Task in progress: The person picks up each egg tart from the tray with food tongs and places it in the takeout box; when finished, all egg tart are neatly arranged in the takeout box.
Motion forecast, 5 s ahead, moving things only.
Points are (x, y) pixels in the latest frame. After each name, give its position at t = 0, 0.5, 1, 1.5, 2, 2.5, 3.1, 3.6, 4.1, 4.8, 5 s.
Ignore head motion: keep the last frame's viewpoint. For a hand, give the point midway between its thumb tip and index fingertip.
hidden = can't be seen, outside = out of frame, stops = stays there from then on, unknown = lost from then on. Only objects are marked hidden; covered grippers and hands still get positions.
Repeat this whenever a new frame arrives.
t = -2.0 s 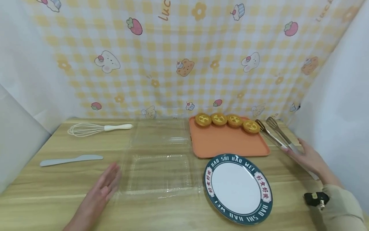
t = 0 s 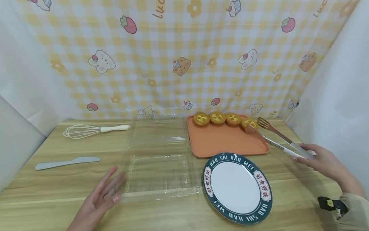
metal food tongs: (281, 144) (280, 144) (278, 143) (279, 142) (284, 140) (280, 134) (257, 131) (232, 131) (206, 140) (179, 155) (177, 158)
yellow egg tart: (250, 124) (250, 124) (250, 124) (250, 124) (256, 120) (247, 114) (219, 115) (195, 118) (165, 132) (144, 154) (142, 158)
right hand: (297, 152) (294, 152) (294, 152) (295, 151) (302, 150) (297, 145) (275, 141) (252, 140) (227, 145) (201, 157) (197, 159)

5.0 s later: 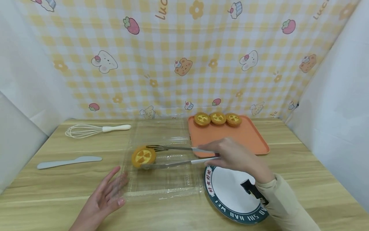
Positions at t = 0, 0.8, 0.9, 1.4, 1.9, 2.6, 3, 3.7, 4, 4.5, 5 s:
metal food tongs: (180, 157) (177, 159) (177, 159) (182, 153) (238, 126) (262, 124) (262, 127) (260, 132) (260, 132) (260, 132) (264, 126)
yellow egg tart: (234, 119) (234, 119) (234, 119) (234, 119) (234, 119) (234, 119) (234, 119) (234, 119) (234, 119) (234, 119) (236, 112)
right hand: (199, 158) (194, 160) (194, 161) (200, 155) (254, 133) (276, 132) (277, 135) (273, 139) (273, 139) (274, 139) (279, 134)

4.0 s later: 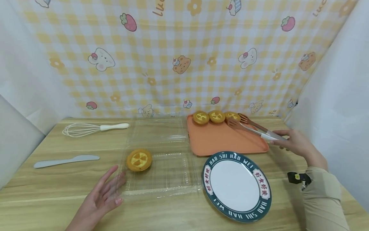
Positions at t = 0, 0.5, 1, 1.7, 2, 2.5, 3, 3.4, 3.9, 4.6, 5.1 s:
metal food tongs: (259, 130) (259, 130) (263, 124) (254, 122) (250, 124) (238, 128) (222, 138) (211, 147) (202, 154) (197, 157) (197, 158)
yellow egg tart: (232, 118) (233, 118) (235, 111) (221, 108) (215, 110) (199, 117) (183, 130) (172, 142) (163, 153) (162, 157) (163, 158)
right hand: (272, 138) (273, 137) (277, 133) (271, 130) (265, 131) (255, 135) (241, 143) (231, 150) (221, 158) (213, 160) (212, 161)

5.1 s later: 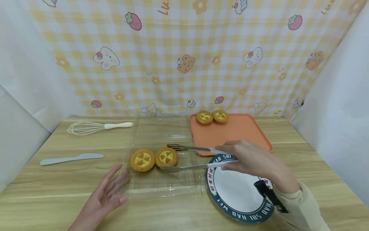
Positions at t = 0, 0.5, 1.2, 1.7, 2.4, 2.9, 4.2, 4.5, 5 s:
metal food tongs: (201, 158) (207, 150) (245, 122) (249, 122) (248, 125) (247, 126) (249, 126) (250, 125) (251, 122)
right hand: (216, 161) (226, 153) (261, 129) (264, 128) (261, 131) (259, 133) (261, 132) (263, 131) (265, 129)

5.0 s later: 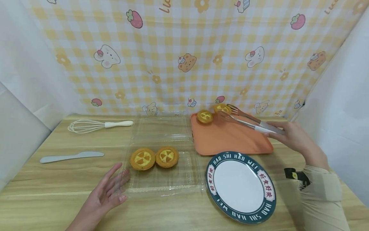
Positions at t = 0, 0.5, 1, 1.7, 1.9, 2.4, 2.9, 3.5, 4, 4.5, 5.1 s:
metal food tongs: (253, 122) (247, 121) (236, 125) (222, 135) (216, 140) (207, 149) (201, 159) (198, 168) stops
yellow egg tart: (223, 110) (213, 108) (201, 114) (180, 126) (174, 132) (167, 146) (159, 160) (156, 172) (155, 175) stops
right hand: (266, 129) (262, 128) (253, 131) (240, 140) (236, 145) (227, 153) (221, 162) (218, 170) (216, 172) (217, 171) (218, 170)

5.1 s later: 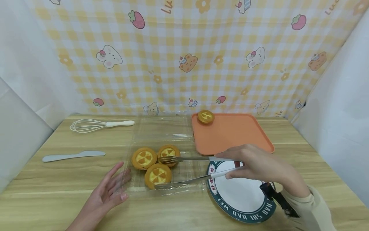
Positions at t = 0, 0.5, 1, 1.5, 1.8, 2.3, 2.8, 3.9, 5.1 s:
metal food tongs: (199, 168) (203, 162) (227, 133) (236, 125) (237, 126) (235, 127) (234, 128) (236, 128) (242, 129)
right hand: (219, 169) (223, 164) (244, 138) (251, 131) (250, 132) (248, 133) (246, 134) (248, 133) (259, 134)

